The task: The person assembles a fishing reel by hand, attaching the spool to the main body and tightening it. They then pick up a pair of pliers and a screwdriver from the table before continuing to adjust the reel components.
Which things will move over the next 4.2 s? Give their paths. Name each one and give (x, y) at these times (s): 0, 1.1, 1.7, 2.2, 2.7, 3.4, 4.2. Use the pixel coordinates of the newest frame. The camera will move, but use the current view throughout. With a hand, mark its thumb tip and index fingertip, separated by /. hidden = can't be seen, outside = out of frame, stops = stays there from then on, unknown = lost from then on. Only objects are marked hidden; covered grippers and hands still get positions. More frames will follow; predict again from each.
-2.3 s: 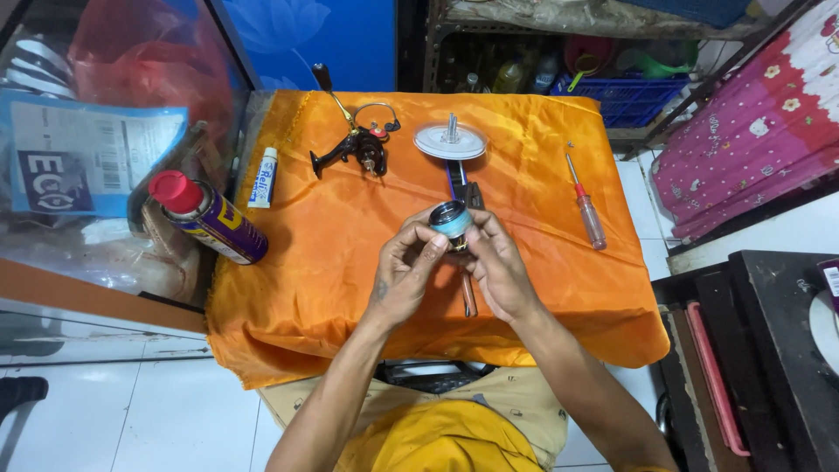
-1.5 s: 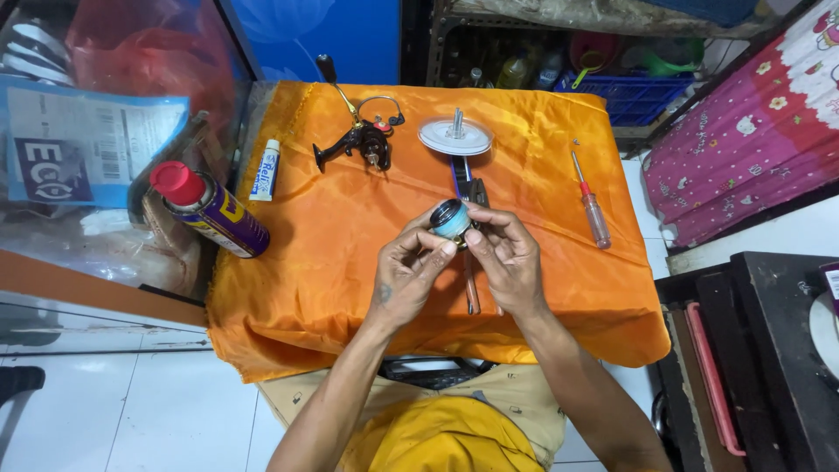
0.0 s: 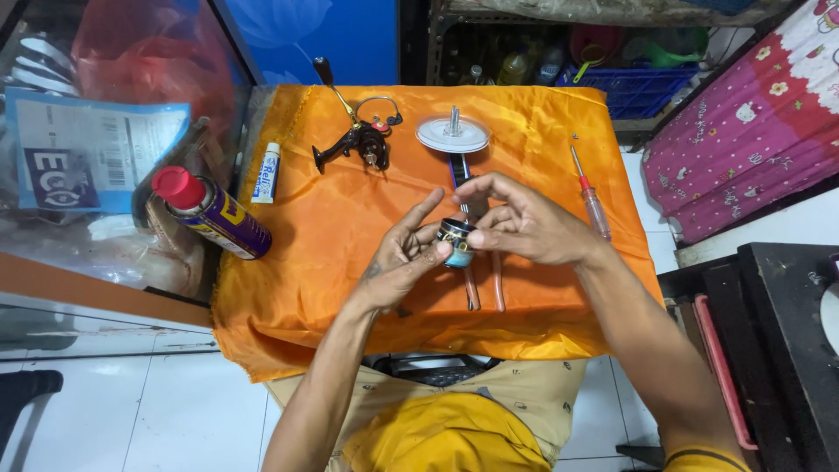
black and gold reel spool with blue line: (455, 243) (450, 235) (452, 238) (447, 229) (447, 226) (447, 227) (442, 222)
left hand: (448, 248)/(442, 191) (442, 239)/(437, 198) (448, 245)/(440, 201) (458, 246)/(429, 195) (454, 243)/(428, 196) (459, 245)/(419, 197) (459, 239)/(415, 197)
right hand: (471, 243)/(457, 190) (467, 235)/(467, 220) (469, 231)/(466, 226) (466, 232)/(465, 229) (466, 252)/(463, 244) (467, 248)/(459, 242) (460, 247)/(465, 232)

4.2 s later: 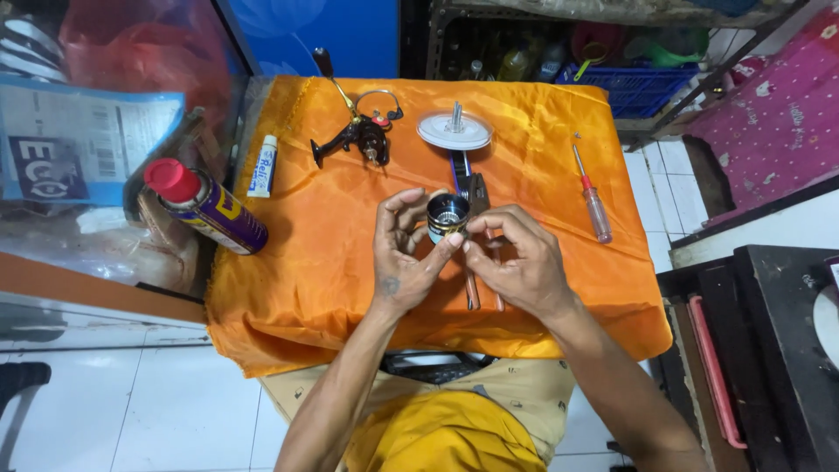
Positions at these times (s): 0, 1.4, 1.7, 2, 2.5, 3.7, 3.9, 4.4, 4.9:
black and gold reel spool with blue line: (447, 218) (438, 220) (436, 218) (431, 215) (437, 219) (502, 186) stops
round flat fishing line spool: (455, 131) (455, 131) (455, 131) (455, 131) (455, 131) (471, 127) (475, 89) (295, 21) (280, 95)
left hand: (464, 236)/(419, 192) (451, 240)/(405, 186) (450, 239)/(400, 187) (448, 235)/(393, 187) (439, 230)/(416, 189) (440, 128)/(452, 127) (443, 96)/(455, 86) (277, 8)/outside (252, 82)/(248, 85)
right hand: (465, 244)/(470, 229) (460, 230)/(464, 232) (459, 232)/(462, 237) (451, 242)/(454, 251) (442, 267)/(458, 222) (468, 207)/(485, 166) (473, 200)/(487, 170) (475, 195)/(487, 171) (471, 203)/(487, 170)

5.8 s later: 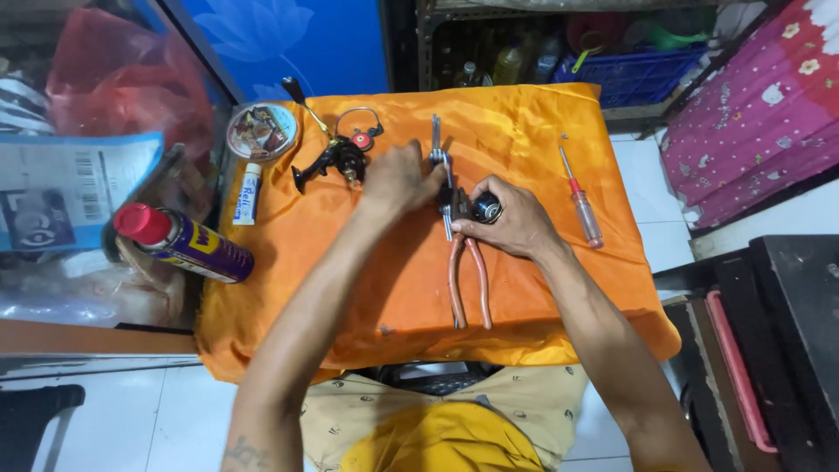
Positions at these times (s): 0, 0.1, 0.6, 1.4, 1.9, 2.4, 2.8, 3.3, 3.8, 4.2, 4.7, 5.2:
black and gold reel spool with blue line: (486, 208) (489, 210) (485, 261) (519, 244) (520, 245) (480, 247) (438, 250) (473, 230) (552, 247) (624, 233) (594, 231) (596, 230)
blue folding hex key set: (442, 177) (441, 178) (443, 181) (436, 203) (436, 215) (428, 217) (406, 215) (311, 206) (294, 199) (283, 194) (270, 189) (246, 191)
pliers with pink-red handles: (464, 240) (464, 240) (466, 243) (482, 237) stops
left hand: (444, 172)/(415, 162) (452, 178)/(421, 167) (457, 173)/(439, 134) (440, 181)/(461, 165) (458, 196)/(446, 159) (450, 163)/(444, 157) (379, 173)/(433, 182) (359, 200)/(325, 198) (272, 157)/(248, 158) (259, 166)/(239, 148) (280, 194)/(255, 165) (278, 200)/(241, 164)
right hand: (454, 230)/(474, 197) (456, 234)/(476, 199) (454, 286)/(480, 251) (503, 256)/(520, 235) (500, 254)/(517, 232) (440, 280)/(426, 263) (400, 255)/(423, 229) (441, 234)/(459, 205) (520, 244)/(538, 222) (588, 225)/(620, 208) (565, 233)/(584, 210) (565, 239)/(583, 211)

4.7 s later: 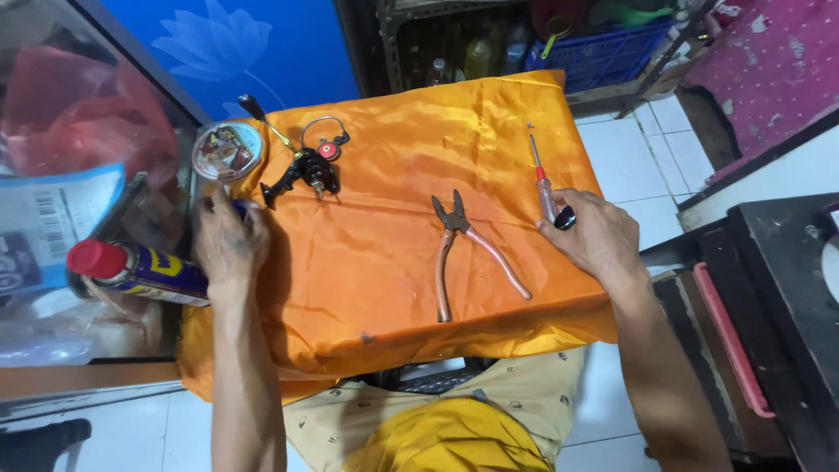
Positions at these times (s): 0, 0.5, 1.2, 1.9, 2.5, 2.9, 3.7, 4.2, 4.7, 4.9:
black and gold reel spool with blue line: (565, 219) (566, 218) (537, 256) (339, 314) (292, 298) (388, 246) (421, 197) (428, 159) (414, 173) (411, 176)
blue folding hex key set: (240, 208) (215, 214) (225, 234) stops
pliers with pink-red handles: (459, 233) (459, 233) (460, 233) (287, 256) (242, 241) (245, 218) stops
left hand: (251, 212)/(222, 187) (248, 219)/(206, 188) (447, 263)/(429, 263) (296, 288)/(286, 302) (275, 255)/(240, 250) (242, 237)/(227, 217) (384, 233)/(379, 228) (363, 137)/(381, 119) (400, 154)/(420, 154) (403, 154)/(421, 152)
right hand: (536, 224)/(554, 199) (536, 230)/(553, 200) (504, 259)/(520, 232) (313, 341)/(310, 275) (264, 330)/(282, 292) (362, 268)/(360, 221) (403, 223)/(403, 166) (409, 182)/(421, 136) (398, 195)/(407, 138) (402, 198)/(410, 138)

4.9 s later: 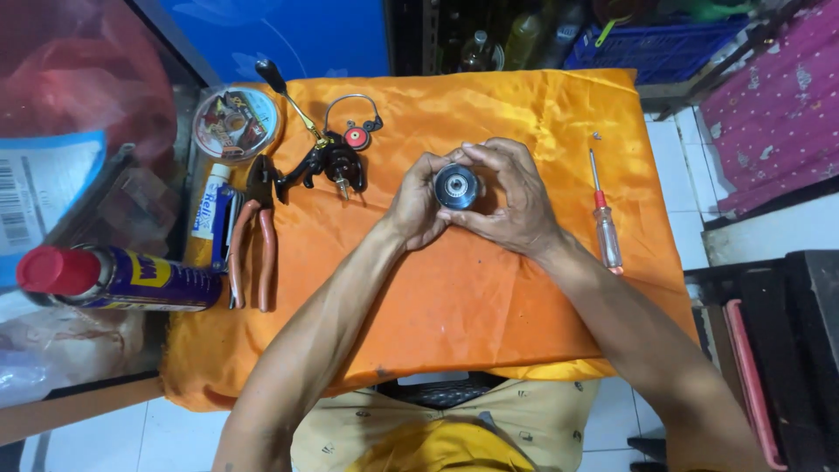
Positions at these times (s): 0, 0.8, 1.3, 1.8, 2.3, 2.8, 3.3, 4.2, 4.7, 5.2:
black and gold reel spool with blue line: (456, 186) (454, 179) (453, 175) (460, 187) (460, 188) (459, 189) (450, 190) (472, 153) (466, 152) (474, 158)
black fishing reel body with gold crank: (334, 159) (334, 159) (334, 159) (334, 159) (328, 162) (334, 142) (477, 115) stops
left hand: (448, 155)/(470, 156) (441, 152)/(473, 148) (440, 150)/(477, 140) (463, 151)/(493, 162) (445, 156)/(469, 169) (448, 159)/(459, 175) (448, 154)/(481, 178) (472, 171)/(460, 107) (443, 157)/(443, 109) (464, 168)/(472, 126)
right hand: (444, 213)/(466, 144) (439, 199)/(446, 179) (446, 198)/(451, 182) (421, 198)/(429, 165) (344, 217)/(291, 141) (342, 175)/(310, 133) (481, 144)/(472, 95) (475, 213)/(494, 86) (465, 191)/(475, 132) (470, 189)/(481, 152)

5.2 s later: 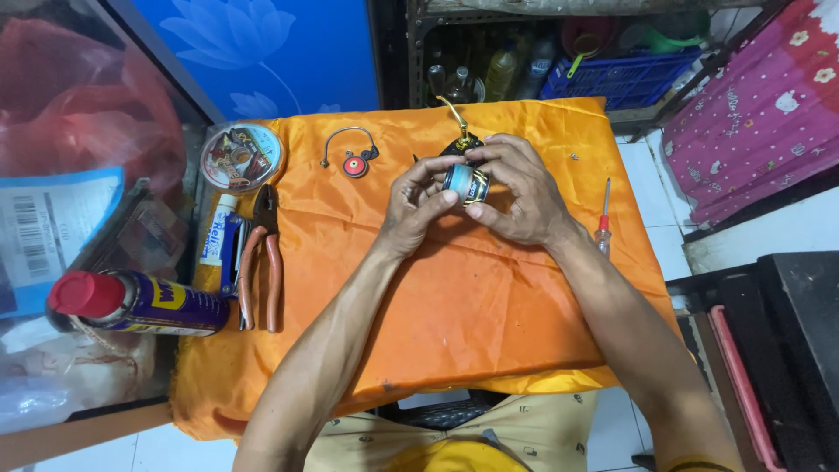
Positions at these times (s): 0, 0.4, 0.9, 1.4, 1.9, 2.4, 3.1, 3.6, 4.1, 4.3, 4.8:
black and gold reel spool with blue line: (465, 184) (458, 189) (458, 191) (456, 196) (454, 190) (460, 182) (464, 177) (468, 167) stops
left hand: (457, 192)/(462, 156) (442, 179)/(467, 154) (441, 180)/(465, 163) (434, 176)/(465, 169) (447, 187)/(452, 146) (452, 190)/(457, 143) (452, 186)/(462, 152) (453, 178)/(459, 143) stops
right hand: (464, 211)/(472, 178) (454, 218)/(463, 166) (454, 218)/(457, 165) (453, 226)/(451, 169) (456, 221)/(456, 172) (464, 209)/(468, 153) (468, 200)/(475, 141) (470, 182)/(468, 129) (459, 192)/(462, 133) (461, 190)/(465, 134) (466, 190)/(470, 133)

